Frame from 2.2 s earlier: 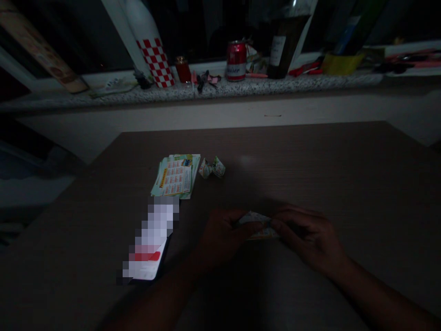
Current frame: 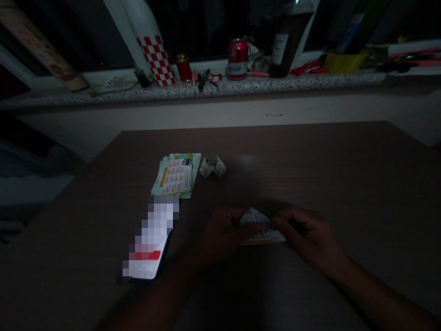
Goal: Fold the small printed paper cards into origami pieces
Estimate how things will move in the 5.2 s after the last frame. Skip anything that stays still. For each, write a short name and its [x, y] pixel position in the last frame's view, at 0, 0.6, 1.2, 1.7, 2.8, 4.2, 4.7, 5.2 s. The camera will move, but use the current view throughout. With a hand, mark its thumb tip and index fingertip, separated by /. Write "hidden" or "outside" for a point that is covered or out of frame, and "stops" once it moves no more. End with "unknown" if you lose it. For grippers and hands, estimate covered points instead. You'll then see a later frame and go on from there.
folded printed paper card: [260, 228] [260, 244] [257, 227] [256, 229] [273, 220] [277, 219] stops
left hand: [265, 228]/[263, 230] [268, 245]/[267, 244] [263, 227]/[260, 229] [264, 229]/[261, 232] [260, 226]/[256, 210] [257, 219]/[255, 215] [259, 220]/[257, 223] [259, 219]/[260, 220]
right hand: [274, 220]/[275, 230] [272, 236]/[284, 253] [271, 220]/[286, 237] [272, 222]/[281, 238] [268, 225]/[267, 227] [273, 222]/[275, 215] stops

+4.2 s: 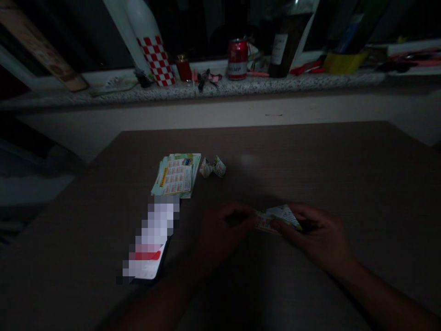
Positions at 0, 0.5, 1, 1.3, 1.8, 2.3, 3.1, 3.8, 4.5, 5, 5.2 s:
folded printed paper card: [277, 219] [277, 220] [276, 220] [276, 221] [275, 220] [275, 220] [274, 218] [274, 221] [271, 220] [279, 233] [269, 219]
left hand: [257, 220]/[255, 216] [259, 220]/[257, 223] [258, 219]/[260, 220] [257, 218]/[259, 222] [258, 218]/[257, 225] [256, 216]/[252, 229] [246, 207]/[255, 213] [255, 218]/[253, 228] [250, 211]/[248, 222] [258, 215]/[256, 230] [258, 221]/[261, 224]
right hand: [273, 222]/[274, 216] [273, 222]/[274, 217] [272, 224]/[273, 216] [272, 223]/[272, 215] [270, 225]/[273, 214] [272, 226]/[273, 200] [273, 221]/[274, 196] [270, 225]/[270, 200] [284, 206]/[275, 198] [284, 219]/[272, 212] [279, 215]/[273, 215]

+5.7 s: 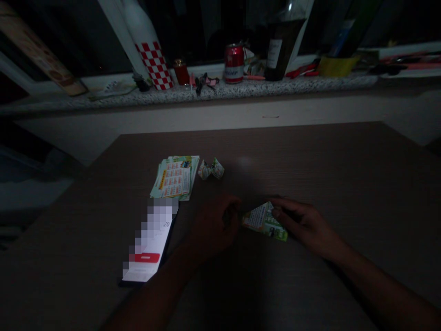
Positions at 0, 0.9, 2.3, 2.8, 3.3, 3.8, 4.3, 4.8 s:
folded printed paper card: [266, 222] [260, 225] [258, 220] stops
left hand: [235, 216]/[241, 208] [251, 242]/[249, 229] [252, 227]/[252, 226] [250, 225]/[252, 225] [249, 228]/[256, 223] stops
right hand: [273, 211]/[261, 202] [273, 237]/[266, 231] [268, 229]/[256, 223] [267, 224]/[257, 223] [267, 223]/[259, 223] [262, 227]/[257, 226] [264, 226]/[261, 228] [267, 225]/[264, 217]

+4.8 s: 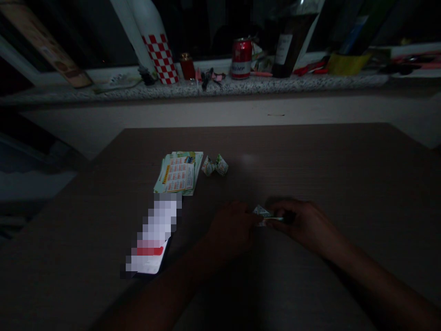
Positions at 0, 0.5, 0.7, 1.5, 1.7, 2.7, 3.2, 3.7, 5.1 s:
folded printed paper card: [262, 216] [262, 217] [263, 217] [265, 216] [264, 216] [272, 208] [272, 215] [274, 221] [280, 220]
left hand: [252, 226]/[262, 222] [253, 227]/[262, 221] [252, 227]/[262, 221] [253, 222]/[261, 209] [253, 222]/[260, 208] [266, 220]/[263, 216] [267, 223]/[267, 223] [264, 224]/[262, 223] [259, 223]/[245, 221]
right hand: [270, 222]/[267, 214] [276, 221]/[274, 214] [279, 221]/[277, 214] [286, 223]/[261, 205] [284, 225]/[256, 204] [271, 213]/[274, 200] [271, 223]/[276, 212] [280, 226]/[285, 220] [284, 224]/[292, 218]

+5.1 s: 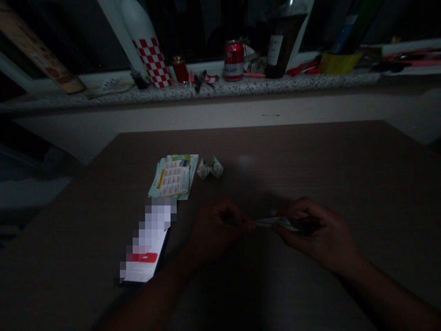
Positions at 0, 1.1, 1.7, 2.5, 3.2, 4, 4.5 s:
folded printed paper card: [274, 223] [267, 212] [266, 228] [268, 232] [271, 234] [271, 229] [272, 233]
left hand: [253, 228]/[238, 226] [269, 240]/[261, 222] [261, 231]/[263, 227] [266, 239]/[268, 237] [269, 240]/[272, 240] [259, 235]/[263, 235] [265, 239]/[268, 239]
right hand: [278, 227]/[286, 222] [274, 219]/[280, 207] [279, 232]/[279, 226] [276, 240]/[276, 236] [278, 240]/[277, 238] [288, 233]/[290, 226] [281, 239]/[277, 235]

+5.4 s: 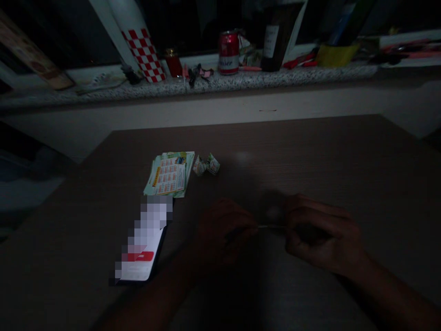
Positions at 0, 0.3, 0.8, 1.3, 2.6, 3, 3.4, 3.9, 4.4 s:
folded printed paper card: [270, 226] [268, 222] [265, 229] [267, 231] [274, 224] [264, 224] [264, 235] [269, 244] [271, 245]
left hand: [256, 231]/[260, 231] [249, 225]/[251, 225] [262, 236]/[264, 231] [262, 240]/[265, 235] [237, 227]/[239, 225] [253, 224]/[249, 223] [262, 234]/[259, 235] stops
right hand: [286, 229]/[286, 233] [294, 226]/[296, 231] [276, 234]/[271, 236] [272, 236]/[272, 241] [282, 227]/[280, 232] [274, 224]/[274, 227] [265, 234]/[265, 238] stops

